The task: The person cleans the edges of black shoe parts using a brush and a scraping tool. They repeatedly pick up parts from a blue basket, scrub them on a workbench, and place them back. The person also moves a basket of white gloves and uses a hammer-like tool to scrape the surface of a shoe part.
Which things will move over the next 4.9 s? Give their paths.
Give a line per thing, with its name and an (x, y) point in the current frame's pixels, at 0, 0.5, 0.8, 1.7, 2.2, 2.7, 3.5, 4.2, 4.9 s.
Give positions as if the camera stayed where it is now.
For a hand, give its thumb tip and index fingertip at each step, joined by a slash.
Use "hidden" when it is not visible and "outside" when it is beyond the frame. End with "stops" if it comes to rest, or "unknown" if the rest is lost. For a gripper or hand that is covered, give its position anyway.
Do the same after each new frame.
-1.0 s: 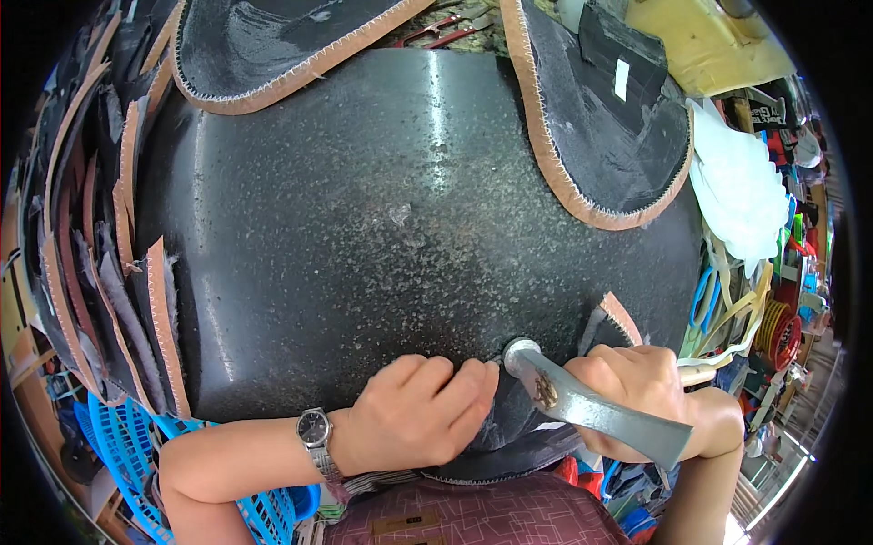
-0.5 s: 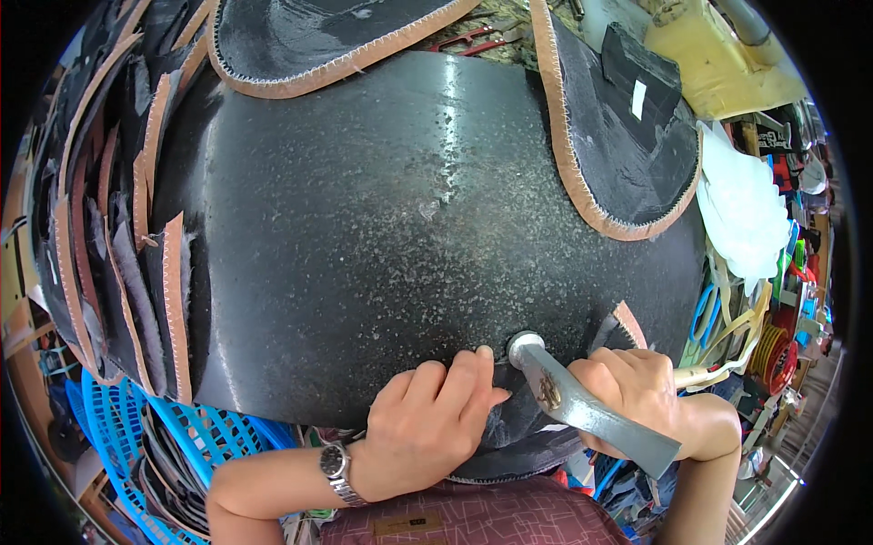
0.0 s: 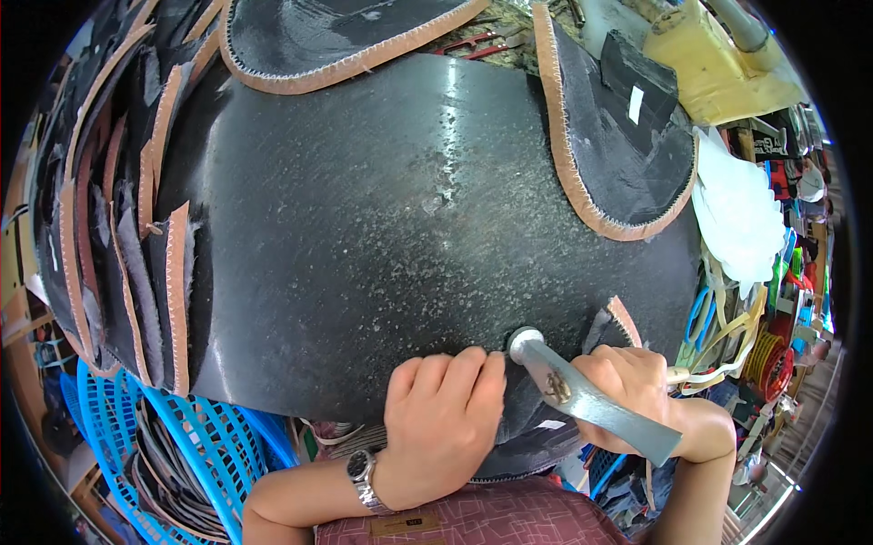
steel hammer with wooden handle: (580, 395) (632, 370) (609, 359) (604, 359) (643, 370) (580, 387) (579, 381) (553, 397) (513, 405)
black shoe upper with tan trim: (521, 428) (537, 399) (543, 395) (543, 399) (497, 407) (481, 396) (479, 402) (461, 417) (438, 423)
left hand: (492, 387)/(500, 360) (521, 325)/(533, 310) (515, 335)/(534, 313) (516, 357)/(511, 332) (507, 327)/(511, 310) (489, 330)/(501, 308) (455, 355)/(468, 338) (424, 373)/(443, 353) (377, 392)/(408, 366)
right hand: (573, 405)/(577, 372) (606, 389)/(613, 374) (595, 368)/(604, 340) (599, 359)/(604, 324) (613, 396)/(624, 376) (577, 393)/(586, 357) (570, 378)/(583, 355) (544, 398)/(553, 371) (510, 415)/(522, 392)

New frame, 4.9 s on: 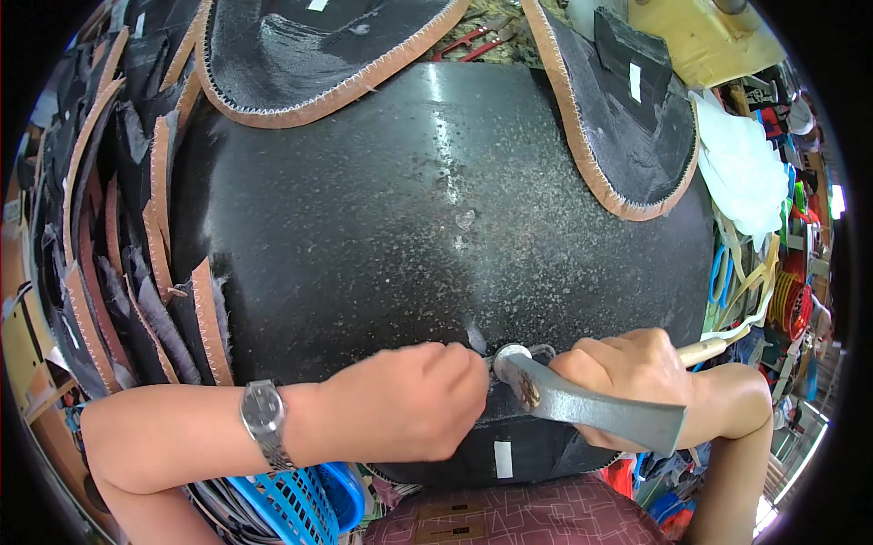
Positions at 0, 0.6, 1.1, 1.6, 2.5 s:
steel hammer with wooden handle: (570, 399) (553, 398) stops
black shoe upper with tan trim: (502, 426) (485, 434) (481, 439) (487, 437) (498, 445)
left hand: (439, 408)/(465, 378) (426, 397)/(437, 378) (427, 390)/(435, 372) (446, 403)/(447, 383) (456, 410)/(450, 393)
right hand: (568, 408)/(578, 386) (545, 406)/(544, 380) (529, 408)/(535, 382) (548, 412)/(540, 384) (550, 394)/(543, 381)

